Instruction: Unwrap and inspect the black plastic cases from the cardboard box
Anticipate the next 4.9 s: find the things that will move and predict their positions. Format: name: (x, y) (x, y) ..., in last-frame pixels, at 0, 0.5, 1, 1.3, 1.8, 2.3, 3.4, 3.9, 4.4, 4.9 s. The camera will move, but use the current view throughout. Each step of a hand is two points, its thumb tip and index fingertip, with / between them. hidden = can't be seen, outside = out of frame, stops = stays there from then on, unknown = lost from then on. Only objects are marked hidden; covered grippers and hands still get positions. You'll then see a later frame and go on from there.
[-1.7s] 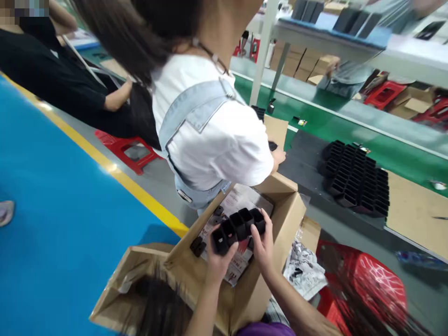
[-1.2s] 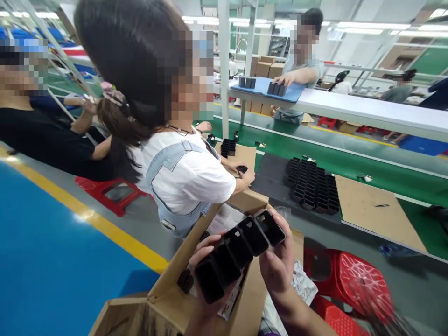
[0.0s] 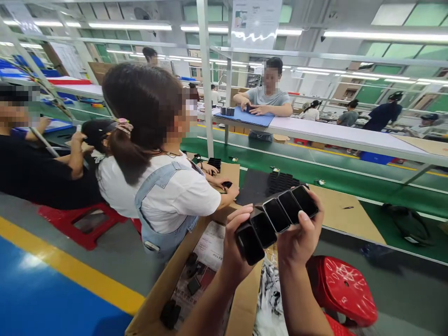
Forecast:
pair of black plastic cases: (257, 237) (303, 220) (300, 226) (295, 230) (277, 231) (270, 229) (262, 230) (258, 231) (252, 233) (249, 236)
three black plastic cases: (291, 207) (366, 206) (364, 212) (363, 217) (338, 216) (325, 210) (314, 214) (306, 210) (299, 212) (295, 216)
left hand: (261, 236)/(248, 217) (306, 227)/(303, 200) (311, 238)/(297, 205) (313, 246)/(288, 212) (301, 246)/(274, 212) (286, 238)/(266, 212) (283, 242)/(258, 207) (279, 237)/(256, 209) (269, 236)/(248, 211) (267, 237)/(245, 212)
right hand: (299, 211)/(310, 195) (381, 216)/(403, 200) (380, 224)/(408, 208) (379, 230)/(408, 215) (350, 228)/(379, 212) (316, 214)/(354, 200) (312, 219)/(343, 202) (307, 213)/(334, 195) (332, 225)/(330, 197) (301, 222)/(328, 203)

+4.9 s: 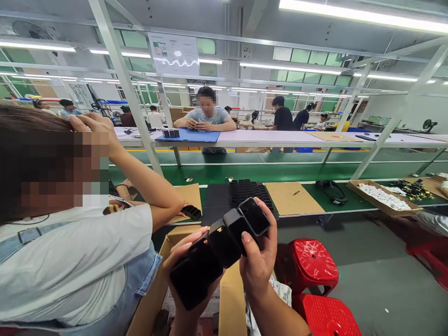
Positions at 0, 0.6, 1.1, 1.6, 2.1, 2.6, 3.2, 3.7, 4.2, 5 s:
pair of black plastic cases: (196, 273) (195, 273) (192, 273) (196, 269) (231, 246) (230, 246) (231, 252) (223, 257) (189, 281) (170, 306)
three black plastic cases: (239, 230) (239, 233) (237, 235) (241, 232) (262, 214) (262, 215) (263, 218) (259, 224) (221, 244) (189, 265)
left hand: (224, 262)/(188, 247) (220, 258)/(189, 247) (221, 258)/(190, 246) (227, 257)/(196, 242) (240, 249)/(218, 225) (243, 247)/(219, 226) (243, 253)/(218, 231) (238, 258)/(210, 238) (212, 273)/(183, 266) (188, 291)/(166, 298)
right hand: (244, 234)/(260, 208) (243, 236)/(268, 220) (243, 237)/(267, 228) (246, 234)/(270, 224) (264, 218)/(278, 208) (264, 219)/(280, 209) (265, 221)/(280, 210) (262, 226)/(281, 215) (233, 235)/(240, 229) (190, 262)/(188, 257)

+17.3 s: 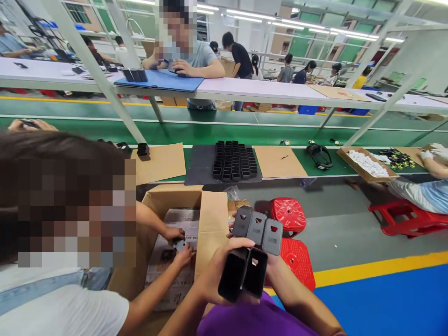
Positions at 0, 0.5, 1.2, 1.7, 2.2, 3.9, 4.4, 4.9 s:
pair of black plastic cases: (243, 274) (230, 272) (237, 272) (217, 282) (216, 281) (194, 262) (209, 254) (213, 243)
three black plastic cases: (258, 229) (256, 226) (254, 224) (260, 219) (261, 223) hidden hidden (264, 234)
left hand: (252, 316)/(250, 246) (246, 316)/(238, 229) (247, 310)/(237, 223) (228, 316)/(220, 231) (229, 314)/(218, 237) (219, 266)/(200, 235) (228, 270)/(211, 232) (227, 253)/(209, 227)

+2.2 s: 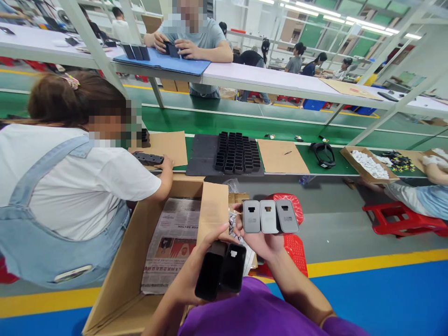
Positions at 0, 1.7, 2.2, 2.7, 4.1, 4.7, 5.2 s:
pair of black plastic cases: (221, 270) (200, 251) (216, 244) (220, 233) (183, 237) (190, 234) (189, 235)
three black plastic cases: (269, 217) hidden hidden (271, 227) (235, 208) (229, 217) (228, 221)
left hand: (233, 301)/(224, 227) (224, 256)/(207, 225) (234, 260)/(219, 222) (233, 244)/(217, 217) (192, 259)/(190, 218) (167, 245)/(198, 214) (167, 244)/(197, 215)

